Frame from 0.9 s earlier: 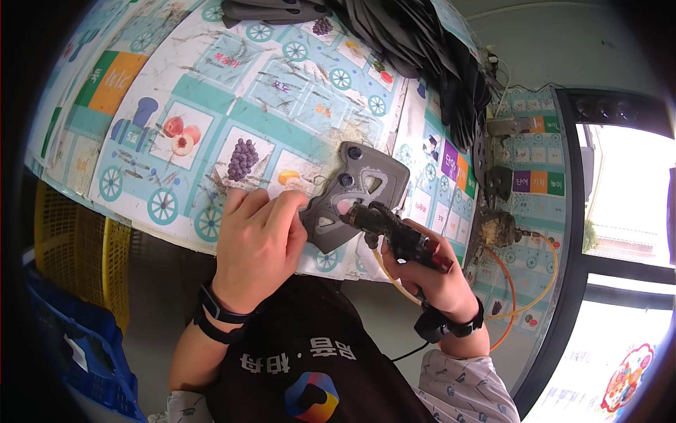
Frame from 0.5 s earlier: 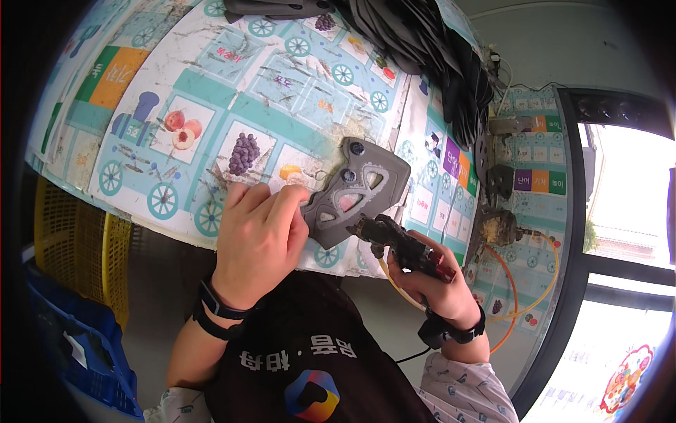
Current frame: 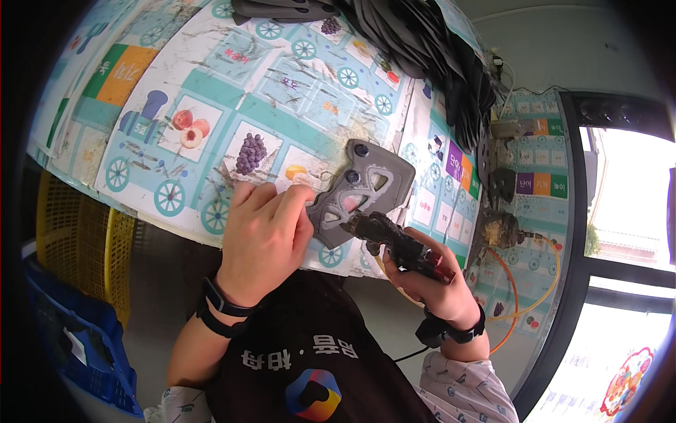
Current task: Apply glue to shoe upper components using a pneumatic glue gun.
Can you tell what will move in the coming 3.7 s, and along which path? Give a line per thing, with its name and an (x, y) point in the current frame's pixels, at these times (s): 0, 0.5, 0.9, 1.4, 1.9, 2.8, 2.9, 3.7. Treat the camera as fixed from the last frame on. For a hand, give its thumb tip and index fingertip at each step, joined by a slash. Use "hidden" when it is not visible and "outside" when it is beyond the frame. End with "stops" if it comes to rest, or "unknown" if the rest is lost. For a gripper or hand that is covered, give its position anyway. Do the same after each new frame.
gray shoe upper piece with cutouts: (362, 192) (363, 189) (363, 160) hidden hidden hidden hidden hidden
black and red pneumatic glue gun: (401, 244) (403, 264) (440, 207) stops
left hand: (298, 211)/(309, 196) (299, 203)/(307, 193) (251, 176)/(255, 152) unknown
right hand: (398, 275)/(391, 251) (406, 298)/(399, 263) (436, 230)/(451, 202) (413, 251)/(429, 234) (407, 248)/(415, 236) (416, 246)/(418, 239) stops

